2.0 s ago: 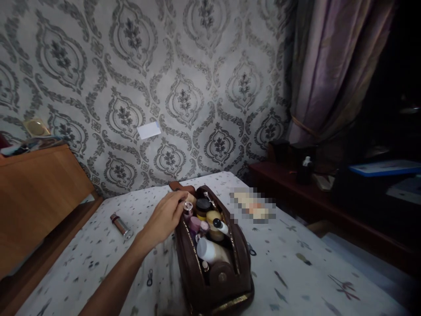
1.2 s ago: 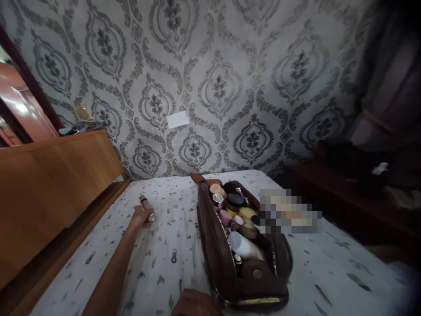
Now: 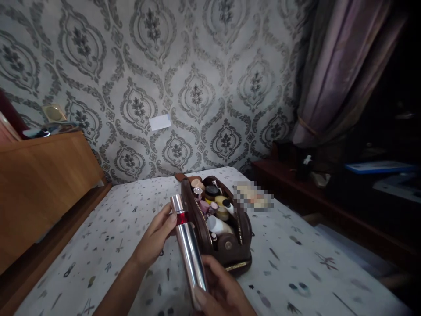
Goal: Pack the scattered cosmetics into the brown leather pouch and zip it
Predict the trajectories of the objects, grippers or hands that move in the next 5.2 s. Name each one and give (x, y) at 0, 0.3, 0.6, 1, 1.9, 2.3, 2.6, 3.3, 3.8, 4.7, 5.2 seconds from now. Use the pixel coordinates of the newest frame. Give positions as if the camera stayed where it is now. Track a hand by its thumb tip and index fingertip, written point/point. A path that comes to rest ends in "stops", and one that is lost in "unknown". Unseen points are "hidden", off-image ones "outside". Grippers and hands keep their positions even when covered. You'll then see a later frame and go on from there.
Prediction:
silver bottle with red band: (189, 250) (209, 242) (225, 227) (222, 227) (209, 215) (208, 213) (208, 210) (210, 209) (213, 213) (217, 211) (216, 207)
brown leather pouch: (217, 226) (217, 226) (214, 233) (211, 233) (211, 229) (212, 230) (211, 230) (213, 232) (215, 232) (217, 230) (219, 231)
left hand: (177, 212)/(183, 200) (195, 201)/(201, 200) (206, 210)/(207, 218) (199, 214)/(202, 215) (197, 216)/(201, 212) (203, 224)/(200, 210) (202, 224)/(201, 212) (210, 221)/(208, 195) (210, 233)/(211, 203) (210, 228)/(212, 201) (212, 226)/(212, 201)

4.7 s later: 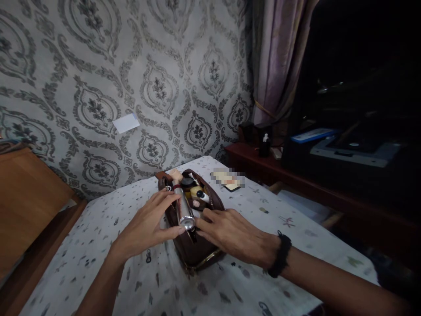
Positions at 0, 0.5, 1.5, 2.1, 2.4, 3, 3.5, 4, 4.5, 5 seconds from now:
silver bottle with red band: (184, 208) (185, 203) (183, 203) (184, 201) (184, 200) (183, 200) (184, 202) (186, 207) (187, 204) (187, 200)
left hand: (184, 225)/(184, 196) (188, 222)/(186, 196) (172, 199)/(171, 192) (176, 193)/(175, 199) (173, 177)/(175, 167) (172, 173)/(175, 174) (172, 173)/(174, 171) (180, 198)/(180, 182) (194, 225)/(195, 204) (193, 222)/(193, 202)
right hand: (200, 230)/(199, 227) (213, 222)/(205, 220) (198, 226)/(190, 219) (192, 226)/(188, 217) (193, 227)/(188, 218) (194, 228)/(188, 219) (194, 229)/(188, 217) (212, 231)/(206, 225) (214, 231)/(206, 227) (215, 229)/(206, 225)

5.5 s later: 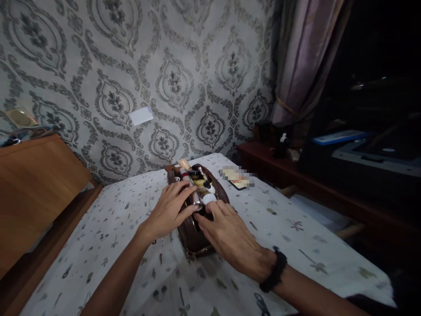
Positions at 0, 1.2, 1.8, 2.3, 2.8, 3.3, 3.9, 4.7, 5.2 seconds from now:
brown leather pouch: (197, 212) (203, 210) (203, 206) (203, 206) (203, 205) (203, 204) (202, 204) (202, 208) (203, 208)
left hand: (197, 206)/(199, 189) (169, 167)/(173, 165) (173, 167)/(176, 165) unknown
right hand: (205, 221)/(198, 220) (201, 155)/(195, 164) (180, 163)/(184, 170) (187, 156)/(187, 163) (188, 153)/(187, 154) (186, 151)/(185, 150) (190, 160)/(187, 160) (191, 168)/(186, 163) (201, 184)/(196, 168)

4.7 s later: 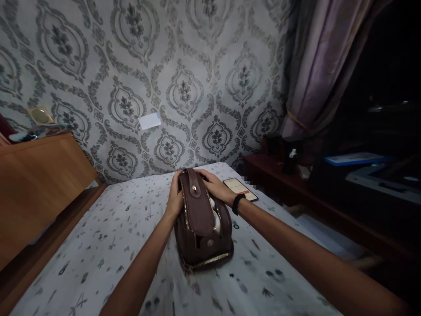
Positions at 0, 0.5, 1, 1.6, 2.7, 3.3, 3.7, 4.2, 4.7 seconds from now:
brown leather pouch: (202, 219) (203, 220) (203, 218) (201, 217) (201, 218) (206, 221) (205, 217) (205, 213) (202, 210)
left hand: (188, 185)/(184, 172) (198, 204)/(190, 184) (205, 238)/(203, 210) (203, 236)/(204, 214) (202, 235)/(206, 226) (194, 203)/(179, 183) (197, 203)/(188, 185) (185, 181)/(178, 175) unknown
right hand: (194, 178)/(189, 171) (202, 195)/(199, 178) (213, 210)/(209, 193) (208, 240)/(214, 201) (217, 236)/(214, 203) (212, 179)/(206, 173) (199, 181)/(195, 175) (193, 177)/(189, 171) (190, 174)/(187, 174)

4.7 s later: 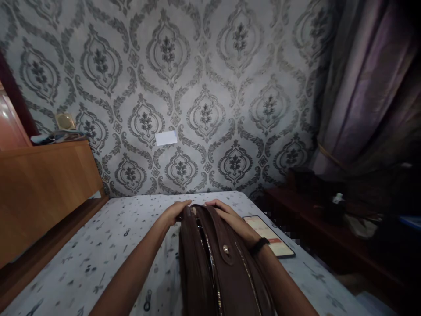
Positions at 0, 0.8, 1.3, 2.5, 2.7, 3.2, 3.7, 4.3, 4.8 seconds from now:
brown leather pouch: (222, 265) (222, 268) (222, 270) (222, 269) (220, 269) (221, 277) (219, 273) (218, 271) (221, 272)
right hand: (209, 209)/(203, 206) (210, 209)/(202, 207) (210, 209)/(203, 207) (210, 209)/(203, 205) (211, 209)/(203, 205) (212, 211)/(206, 201) (212, 209)/(211, 194) (211, 209)/(206, 198) (215, 214)/(208, 208)

